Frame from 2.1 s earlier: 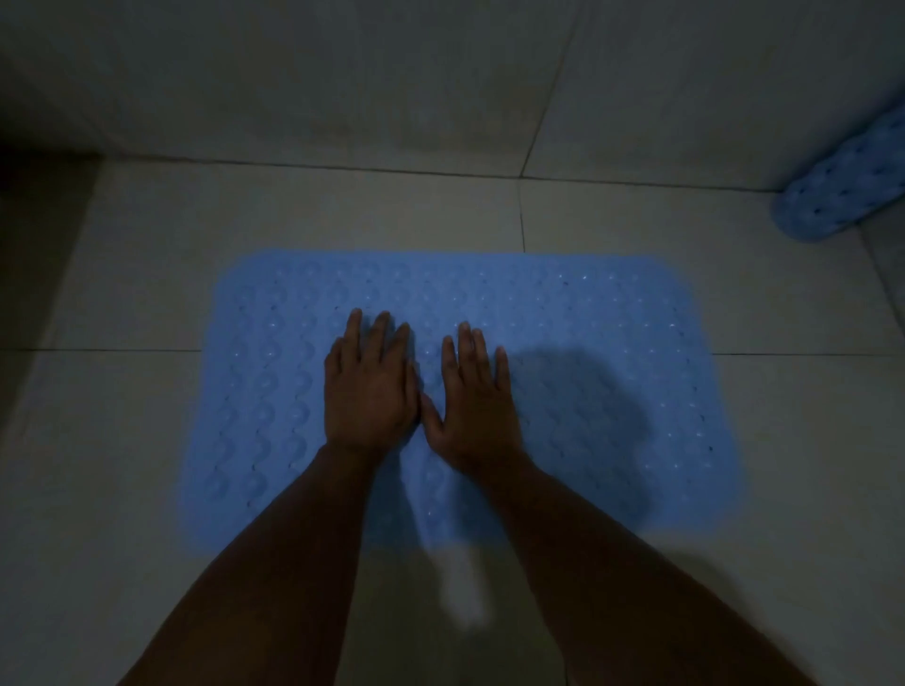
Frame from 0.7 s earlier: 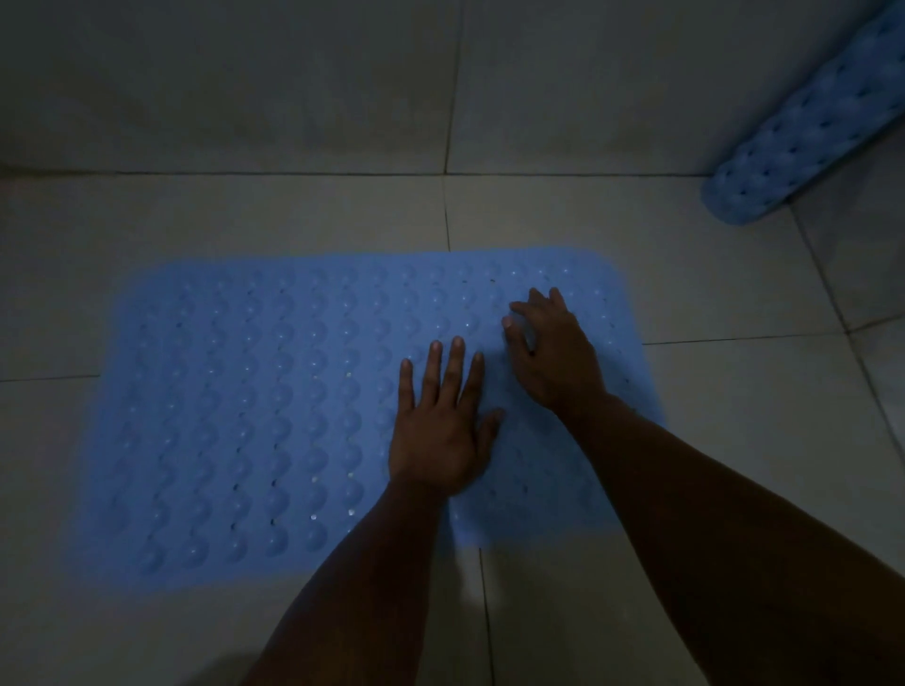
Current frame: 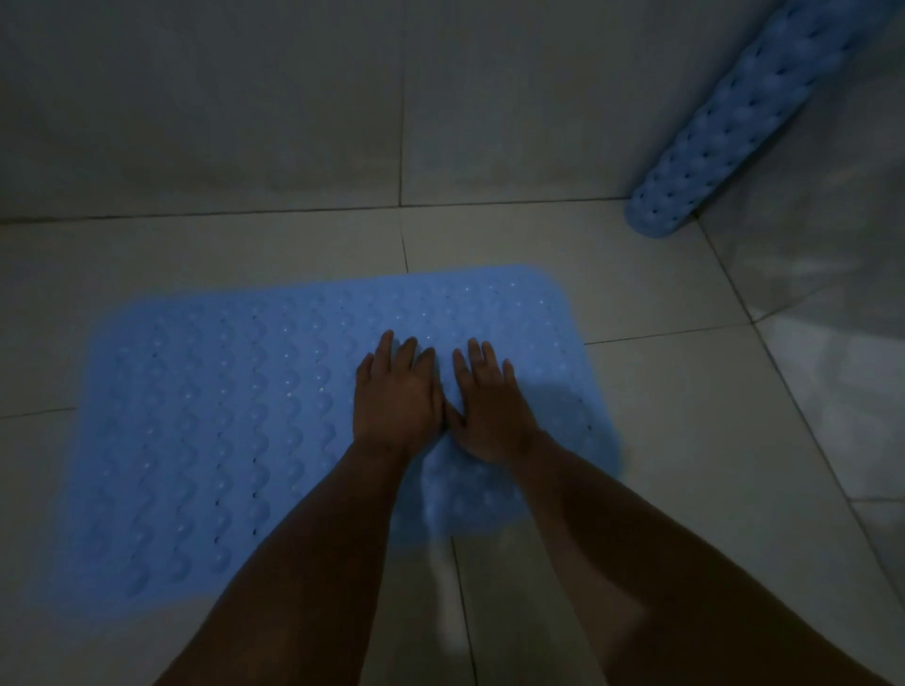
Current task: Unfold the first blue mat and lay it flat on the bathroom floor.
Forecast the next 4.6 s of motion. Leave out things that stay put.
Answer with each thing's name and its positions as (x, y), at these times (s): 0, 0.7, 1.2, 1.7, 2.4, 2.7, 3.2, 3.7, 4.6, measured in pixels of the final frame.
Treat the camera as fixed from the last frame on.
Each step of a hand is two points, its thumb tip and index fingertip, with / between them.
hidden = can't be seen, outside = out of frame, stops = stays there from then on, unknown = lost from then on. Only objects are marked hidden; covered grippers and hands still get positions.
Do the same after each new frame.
left hand: (434, 381)/(425, 354) (437, 374)/(421, 345) (573, 413)/(545, 365) (562, 388)/(544, 362) (503, 394)/(493, 366) (516, 420)/(505, 388) (546, 448)/(519, 395) (411, 425)/(411, 394) (307, 434)/(296, 401)
right hand: (450, 400)/(463, 357) (460, 370)/(465, 343) (574, 332)/(572, 328) (587, 355)/(582, 342) (528, 423)/(560, 371) (544, 387)/(559, 355) (538, 362)/(544, 348) (477, 368)/(479, 362) (349, 462)/(389, 398)

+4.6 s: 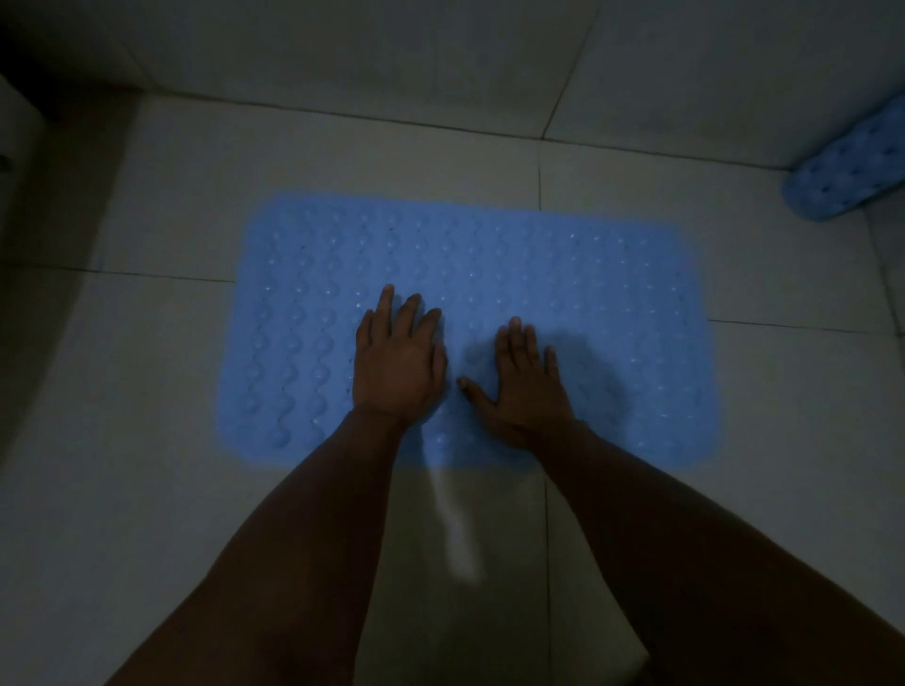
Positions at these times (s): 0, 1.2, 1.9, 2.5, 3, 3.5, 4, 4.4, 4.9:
left hand: (438, 346)/(426, 313) (436, 365)/(435, 320) (315, 344)/(314, 310) (349, 362)/(339, 329) (386, 382)/(354, 326) (241, 337)/(245, 312) (174, 343)/(168, 316) (189, 313)/(187, 286) (501, 184)/(503, 141)
right hand: (465, 380)/(506, 330) (473, 294)/(475, 304) (341, 394)/(382, 338) (370, 312)/(387, 299) (386, 302)/(392, 299) (308, 312)/(313, 302) (205, 421)/(247, 344) (227, 360)/(246, 317) (697, 157)/(714, 132)

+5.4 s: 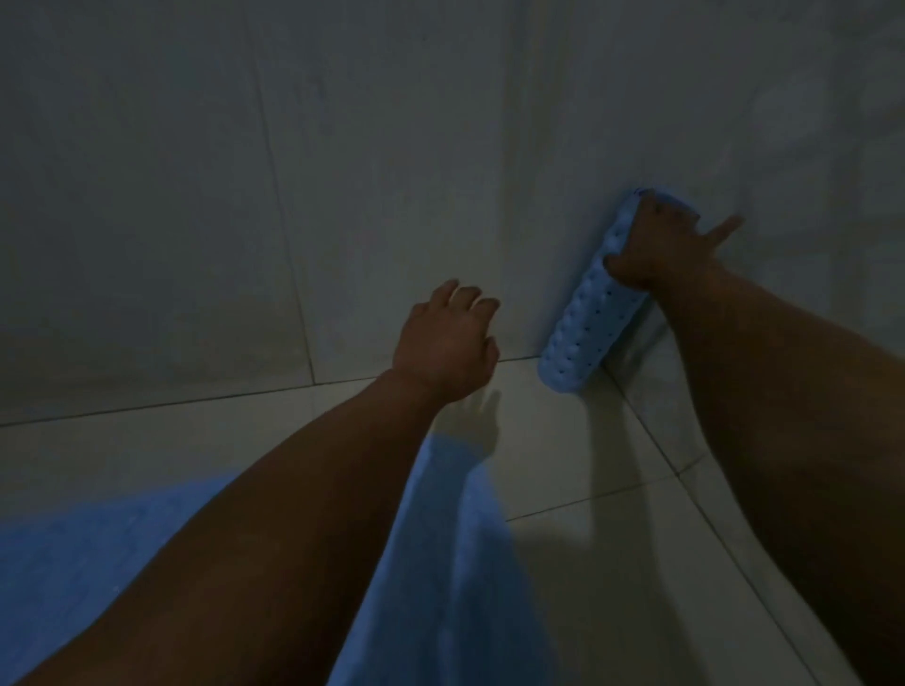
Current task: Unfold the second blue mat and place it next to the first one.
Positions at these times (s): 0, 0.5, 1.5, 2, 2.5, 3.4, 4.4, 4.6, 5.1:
blue rubber bath mat: (604, 297) (459, 308) outside hidden hidden hidden outside outside outside
left hand: (488, 340)/(488, 297) (392, 288)/(373, 203) unknown
right hand: (610, 258)/(655, 201) (478, 246)/(471, 234) outside/(79, 328) outside/(143, 516) outside outside outside outside outside

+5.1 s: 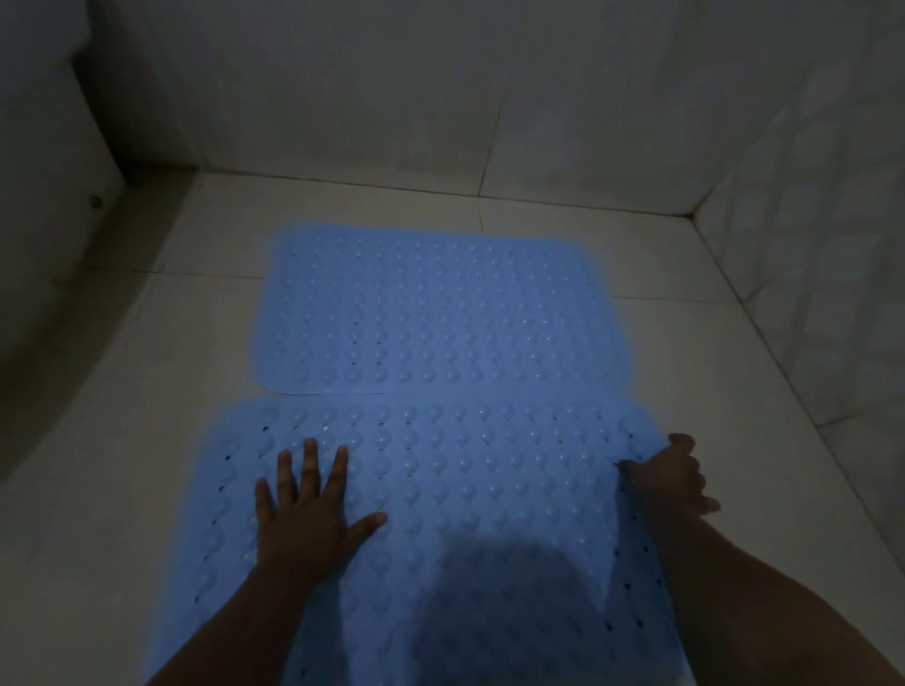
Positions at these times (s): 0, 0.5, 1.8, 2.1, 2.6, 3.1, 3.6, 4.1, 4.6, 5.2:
blue rubber bath mat: (436, 540) (446, 536) (445, 519) stops
left hand: (384, 512)/(337, 445) (389, 511)/(342, 445) (314, 449)/(283, 403) (303, 437)/(287, 401) (253, 447)/(246, 412) (233, 412)/(228, 387) (408, 439)/(383, 399) (410, 446)/(387, 407) (379, 418)/(368, 393) (376, 415)/(361, 388)
right hand: (621, 467)/(669, 450) (559, 450)/(604, 432) (355, 406)/(369, 376) (341, 406)/(354, 378) (275, 457)/(311, 407) (280, 428)/(311, 399) (427, 382)/(427, 370) (439, 403)/(435, 398) (400, 440)/(422, 402) (410, 402)/(427, 382)

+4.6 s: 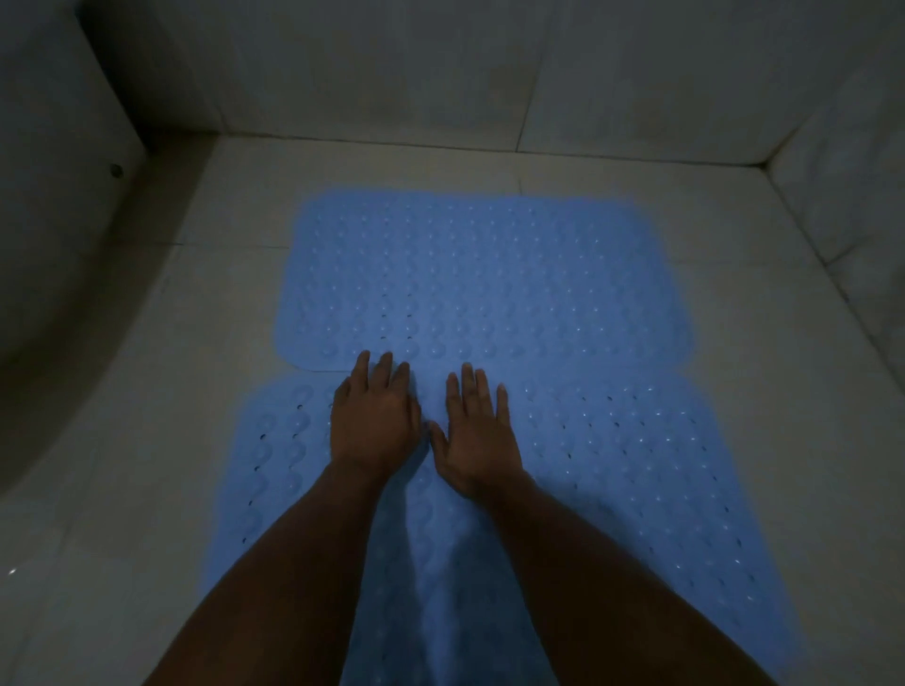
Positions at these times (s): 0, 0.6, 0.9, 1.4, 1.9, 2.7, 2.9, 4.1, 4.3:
left hand: (410, 399)/(397, 372) (406, 396)/(390, 365) (516, 403)/(502, 371) (554, 431)/(525, 385) (525, 403)/(510, 363) (601, 400)/(584, 360) (650, 421)/(625, 377) (610, 402)/(596, 364) (607, 400)/(602, 350)
right hand: (433, 422)/(456, 381) (443, 381)/(461, 359) (545, 337)/(550, 324) (569, 373)/(563, 362) (537, 419)/(558, 381) (650, 367)/(644, 365) (687, 359)/(676, 364) (631, 427)/(651, 386) (666, 396)/(666, 370)

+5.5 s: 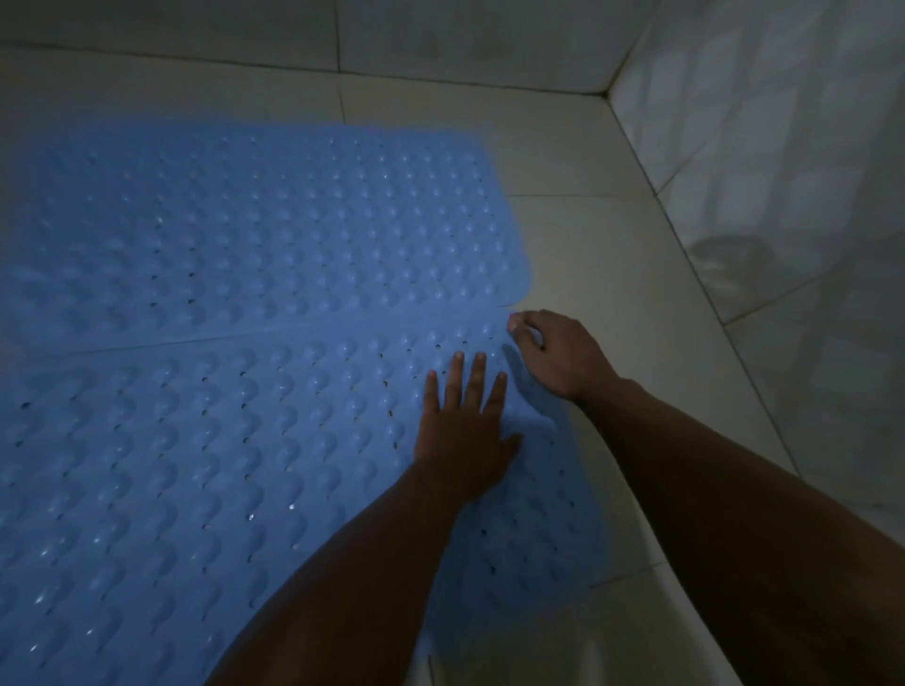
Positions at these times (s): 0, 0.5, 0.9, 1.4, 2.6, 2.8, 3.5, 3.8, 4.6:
left hand: (514, 429)/(494, 372) (521, 441)/(475, 377) (380, 383)/(379, 353) (343, 412)/(348, 371) (394, 401)/(387, 369) (286, 426)/(295, 392) (226, 401)/(220, 357) (241, 410)/(242, 371) (330, 445)/(303, 381)
right hand: (513, 320)/(511, 332) (509, 323)/(507, 324) (430, 352)/(432, 347) (363, 429)/(407, 366) (383, 327)/(385, 330) (331, 365)/(336, 355) (253, 450)/(307, 377) (273, 370)/(307, 362) (317, 344)/(314, 333)

